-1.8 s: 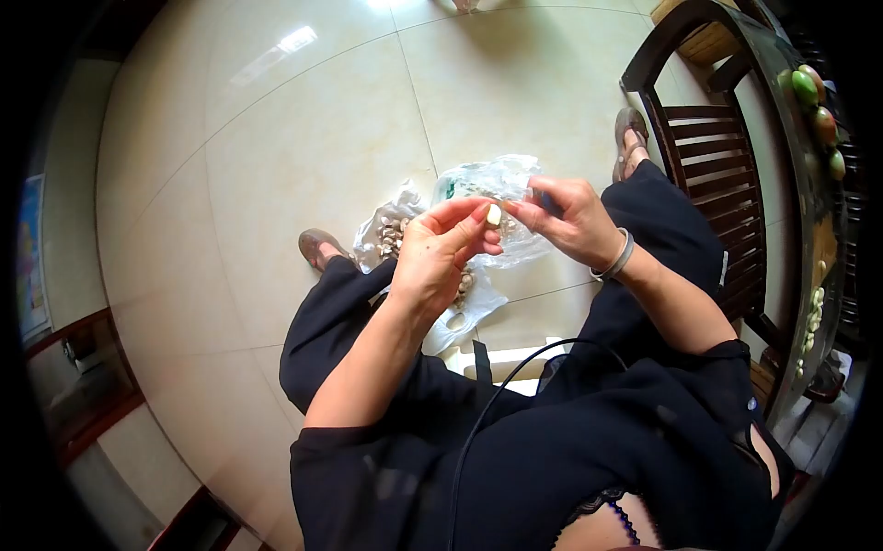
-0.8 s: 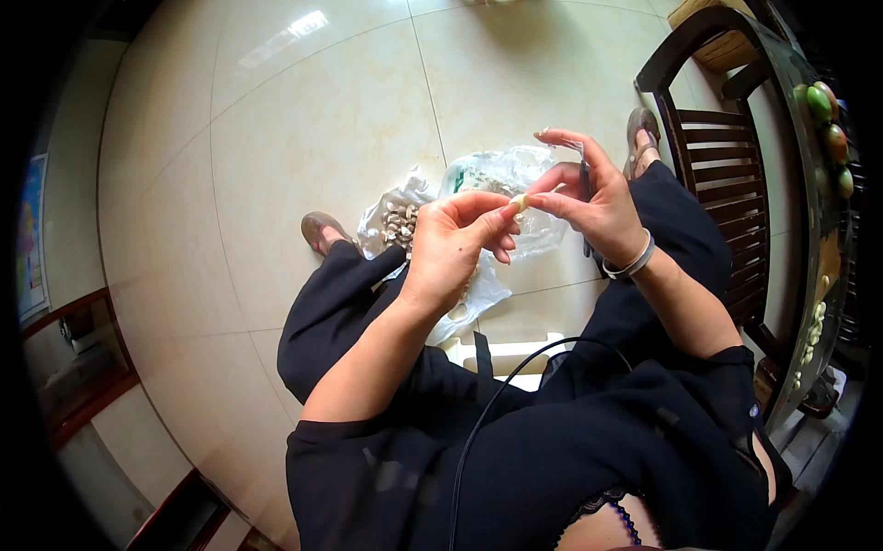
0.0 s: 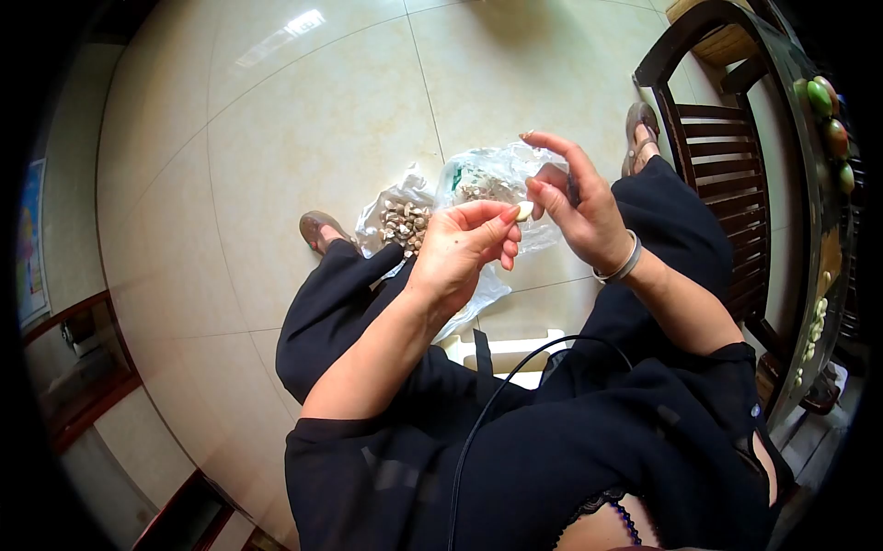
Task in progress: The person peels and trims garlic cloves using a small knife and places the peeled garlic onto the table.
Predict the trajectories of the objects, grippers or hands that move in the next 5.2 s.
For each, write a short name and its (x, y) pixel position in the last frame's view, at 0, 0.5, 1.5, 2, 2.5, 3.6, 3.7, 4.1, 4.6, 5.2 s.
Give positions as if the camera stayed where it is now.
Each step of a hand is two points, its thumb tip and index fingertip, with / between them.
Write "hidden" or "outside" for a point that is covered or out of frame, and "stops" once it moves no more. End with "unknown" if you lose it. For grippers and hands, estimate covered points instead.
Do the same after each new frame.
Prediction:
small knife with blue handle: (574, 190) (573, 186) (578, 188) (584, 184) (787, 187) (732, 232) (653, 207) (551, 188) (527, 192) (533, 196)
pale garlic clove: (524, 209) (517, 202) (525, 202) (528, 204) (767, 183) hidden hidden hidden hidden hidden
white plastic bag of unpeeled garlic: (406, 231) (406, 231) (406, 231) (406, 231) (406, 231) (406, 231) (406, 231) (411, 255) (403, 244) (408, 248)
left hand: (509, 214)/(519, 214) (502, 210)/(515, 205) (515, 204)/(533, 215) (520, 212)/(529, 225) (491, 210)/(493, 219) (384, 253)/(389, 268) (381, 256)/(384, 273) (415, 281)/(414, 279) (417, 276)/(410, 276) (430, 281)/(423, 270)
right hand: (537, 187)/(531, 142) (537, 184)/(530, 154) (535, 199)/(540, 138) (544, 182)/(537, 137) (775, 177)/(805, 144) (710, 229)/(709, 224) (629, 209)/(639, 212) (542, 200)/(552, 196) (511, 204)/(535, 202) (519, 206)/(538, 202)

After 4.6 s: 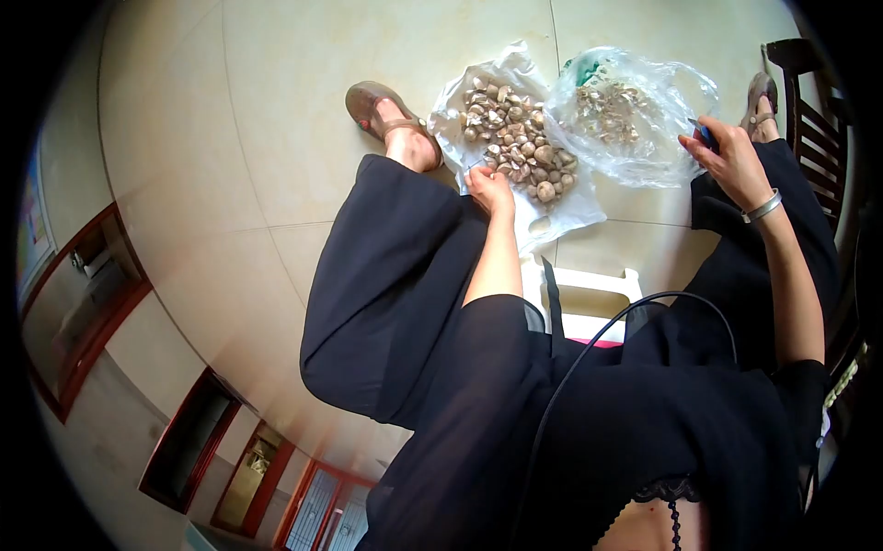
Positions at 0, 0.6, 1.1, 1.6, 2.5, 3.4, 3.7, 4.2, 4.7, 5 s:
small knife with blue handle: (704, 134) (705, 140) (700, 145) (704, 146) (720, 163) (732, 175) stops
white plastic bag of unpeeled garlic: (516, 142) (517, 147) (512, 147) (512, 145) (508, 144) (510, 169) (503, 147) stops
clear plastic bag of garlic peels: (628, 117) (628, 117) (634, 115) (667, 100) stops
left hand: (497, 179)/(490, 177) (517, 189)/(512, 174) (586, 159)/(577, 132) (569, 176)/(570, 145) (557, 137)/(550, 128) (534, 157)/(537, 147) (576, 128)/(556, 116) (550, 112)/(549, 109) (644, 107)/(652, 94) (558, 41)/(556, 41)
right hand: (682, 139)/(707, 148) (687, 144)/(706, 148) (684, 150)/(704, 155) (687, 149)/(704, 150) (706, 165)/(722, 167) (722, 176)/(735, 175) (719, 178)/(732, 176) (719, 178)/(730, 175) (720, 181)/(732, 177) (726, 182)/(734, 176)

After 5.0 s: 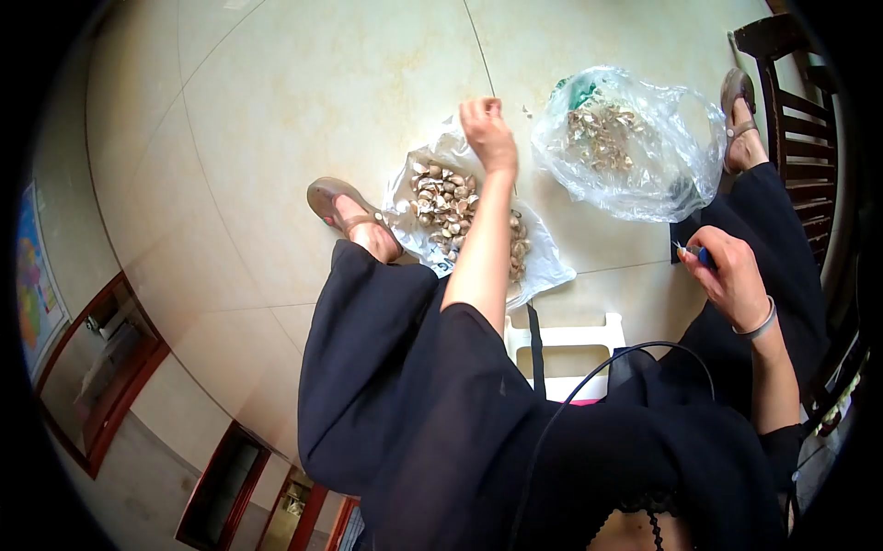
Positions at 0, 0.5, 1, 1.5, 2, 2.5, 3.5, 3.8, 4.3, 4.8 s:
small knife with blue handle: (701, 255) (702, 254) (698, 254) (710, 206) (694, 202) (711, 204) (719, 203) (717, 204) stops
left hand: (496, 104)/(495, 104) (486, 99)/(482, 99) (525, 114)/(521, 109) (597, 150)/(597, 147) (681, 197)/(684, 178) (619, 159)/(620, 152) (512, 172)/(506, 166) (498, 152)/(493, 152) (531, 144)/(534, 149) (491, 106)/(486, 104)
right hand: (690, 260)/(700, 251) (692, 259)/(699, 251) (688, 258)/(695, 250) (688, 219)/(697, 206) (689, 219)/(693, 211) (698, 206)/(709, 211) (700, 202)/(709, 204) (699, 205)/(707, 206) (699, 207)/(708, 207) (701, 212)/(709, 209)

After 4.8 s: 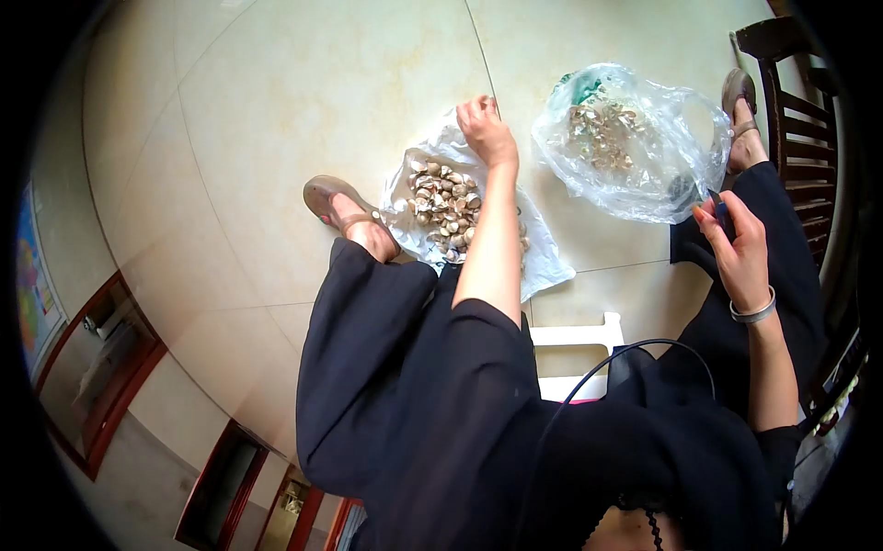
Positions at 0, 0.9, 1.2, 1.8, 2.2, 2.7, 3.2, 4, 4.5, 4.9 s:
small knife with blue handle: (722, 214) (706, 219) (696, 217) (689, 221) (680, 229) stops
left hand: (492, 103)/(486, 102) (460, 209)/(461, 209) (477, 190)/(475, 178) (462, 209)/(459, 206) (519, 256)/(508, 242) (488, 263)/(480, 251) (493, 248)/(491, 241) (491, 230)/(493, 228) (506, 238)/(503, 228) (510, 232)/(508, 226)
right hand: (705, 215)/(713, 212) (685, 225)/(692, 221) (677, 226)/(686, 221) (667, 233)/(676, 219) (660, 239)/(674, 229) stops

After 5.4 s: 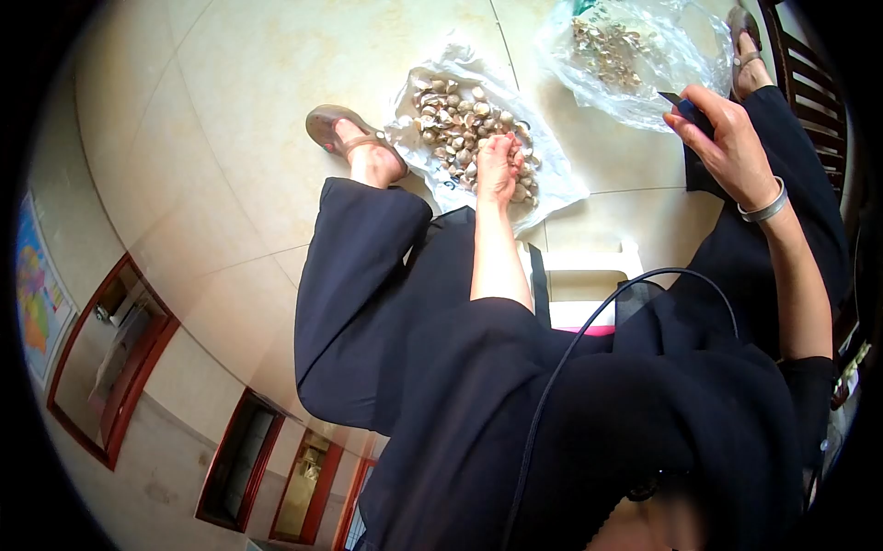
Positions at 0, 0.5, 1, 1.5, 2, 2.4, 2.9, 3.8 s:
small knife with blue handle: (687, 110) (688, 112) (689, 111) (689, 114) (691, 113) (678, 101) (666, 113) (785, 41)
left hand: (509, 137)/(512, 143) (505, 143)/(514, 146) (524, 140)/(519, 139) (573, 111)/(575, 110) (545, 159)/(521, 142) (528, 155)/(523, 159) (522, 157)/(512, 153) (752, 70)/(744, 92)
right hand: (675, 121)/(690, 113) (673, 122)/(688, 116) (675, 120)/(689, 113) (677, 123)/(693, 117) (679, 121)/(692, 113) (689, 124)/(695, 114) (669, 128)/(682, 115) (767, 54)/(754, 39)

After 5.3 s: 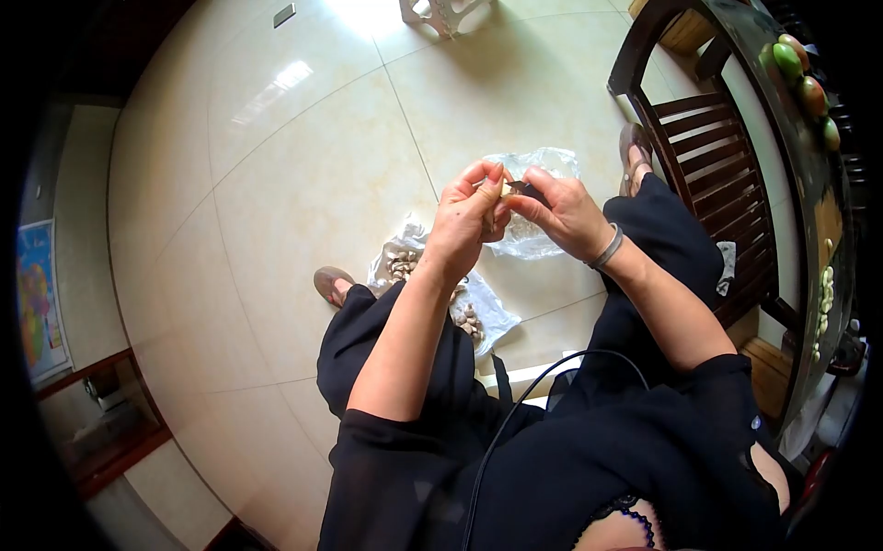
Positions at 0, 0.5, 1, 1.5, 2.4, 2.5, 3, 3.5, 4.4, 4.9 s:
small knife with blue handle: (527, 190) (534, 194) (532, 196) (533, 196) (524, 190) (523, 187) (529, 178) (542, 174) (537, 185) (545, 188)
garlic clove with brownish skin: (505, 189) (510, 192) (513, 197) (514, 197) (509, 187) (510, 184) (517, 182) (521, 178) (511, 167) (517, 177)
left hand: (497, 173)/(506, 181) (505, 174)/(512, 182) (509, 176)/(514, 189) (512, 178)/(519, 190) (509, 176)/(516, 183) (507, 175)/(514, 179) (511, 171)/(509, 179) (513, 172)/(523, 182) (496, 157)/(514, 163) (507, 161)/(518, 181)
right hand: (510, 206)/(523, 192) (514, 209)/(531, 191) (513, 215)/(529, 200) (515, 214)/(526, 193) (511, 203)/(536, 194) (513, 198)/(535, 195) (527, 184)/(535, 197) (529, 185)/(549, 183) (523, 196)/(546, 192) (531, 200)/(557, 195)

